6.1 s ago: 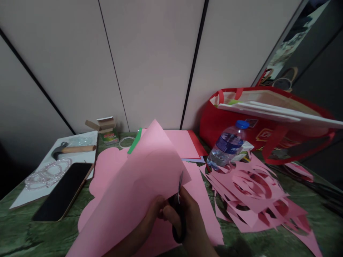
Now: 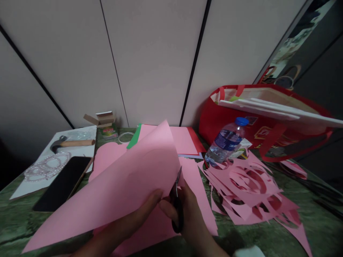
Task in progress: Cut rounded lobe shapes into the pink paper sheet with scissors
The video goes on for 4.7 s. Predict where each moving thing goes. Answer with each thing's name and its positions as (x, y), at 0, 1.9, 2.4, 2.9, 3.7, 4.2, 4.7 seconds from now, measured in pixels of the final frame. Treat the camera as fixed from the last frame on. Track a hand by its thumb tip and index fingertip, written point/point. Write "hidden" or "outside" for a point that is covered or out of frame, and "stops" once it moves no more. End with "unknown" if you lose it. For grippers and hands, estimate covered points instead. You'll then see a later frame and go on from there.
pink paper sheet: (131, 181) hidden hidden (132, 173) (133, 167) (147, 160) (147, 161)
right hand: (157, 205)/(170, 192) (155, 204)/(170, 179) (156, 203)/(168, 187) (156, 199)/(168, 182) (155, 204)/(165, 183) (156, 207)/(168, 179) (157, 204)/(168, 179)

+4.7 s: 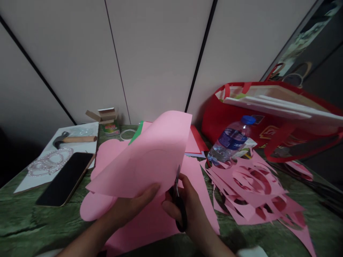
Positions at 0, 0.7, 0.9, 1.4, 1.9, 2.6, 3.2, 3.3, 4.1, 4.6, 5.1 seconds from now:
left hand: (155, 181)/(148, 172) (154, 181)/(148, 171) (152, 180)/(149, 172) (149, 178)/(145, 172) (148, 176)/(143, 184) (158, 183)/(151, 194) (155, 182)/(148, 192) (154, 181)/(147, 190) (151, 179)/(145, 179) (147, 175)/(144, 174) (155, 181)/(157, 179)
right hand: (159, 202)/(170, 177) (160, 202)/(169, 179) (159, 205)/(169, 179) (158, 202)/(169, 178) (158, 205)/(168, 180) (162, 185)/(165, 180) (160, 202)/(170, 177) (159, 201)/(170, 177) (160, 198)/(171, 178) (155, 207)/(166, 186) (155, 210)/(165, 188)

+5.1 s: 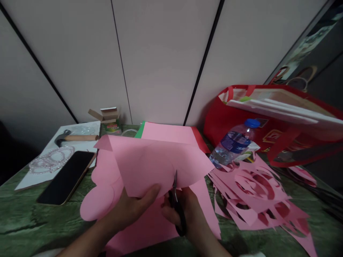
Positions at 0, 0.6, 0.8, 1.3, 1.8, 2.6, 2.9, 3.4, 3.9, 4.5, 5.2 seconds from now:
left hand: (157, 182)/(158, 180) (157, 184)/(156, 175) (157, 184)/(155, 173) (156, 183)/(155, 175) (154, 181)/(154, 181) (157, 183)/(156, 183) (156, 184)/(159, 187) (153, 181)/(154, 184) (158, 183)/(159, 175) (161, 188)/(163, 190) (162, 187)/(165, 194)
right hand: (156, 212)/(167, 189) (154, 214)/(168, 196) (156, 214)/(168, 195) (158, 210)/(165, 194) (161, 209)/(166, 197) (157, 212)/(165, 196) (159, 210)/(162, 188) (160, 207)/(161, 194) (160, 209)/(163, 199) (159, 217)/(165, 201) (159, 219)/(165, 201)

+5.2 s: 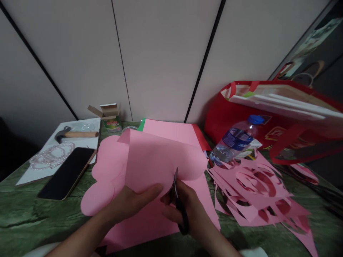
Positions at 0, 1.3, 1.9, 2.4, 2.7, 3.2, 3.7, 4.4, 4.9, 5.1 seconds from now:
left hand: (162, 183)/(165, 190) (159, 182)/(157, 171) unknown
right hand: (159, 214)/(165, 197) (158, 210)/(169, 203) (159, 204)/(166, 201) (158, 206)/(162, 199) (158, 208)/(165, 198) (159, 206)/(165, 196) (161, 204)/(167, 199) stops

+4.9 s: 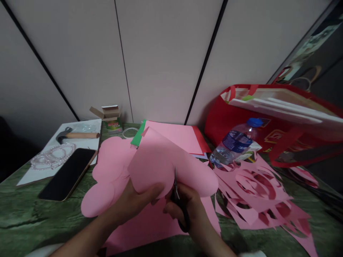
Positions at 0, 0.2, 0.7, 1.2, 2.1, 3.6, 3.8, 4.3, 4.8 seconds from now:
pink paper sheet: (165, 163) (165, 162) (165, 161) (169, 166) stops
left hand: (163, 184)/(156, 197) (162, 184)/(154, 198) (161, 178)/(157, 193) (166, 180)/(163, 194) (166, 180)/(162, 195) (167, 183)/(162, 192) stops
right hand: (162, 204)/(169, 204) (163, 203)/(168, 202) (160, 202)/(168, 202) (163, 198)/(166, 198) (164, 196)/(169, 198) (163, 204)/(168, 199) stops

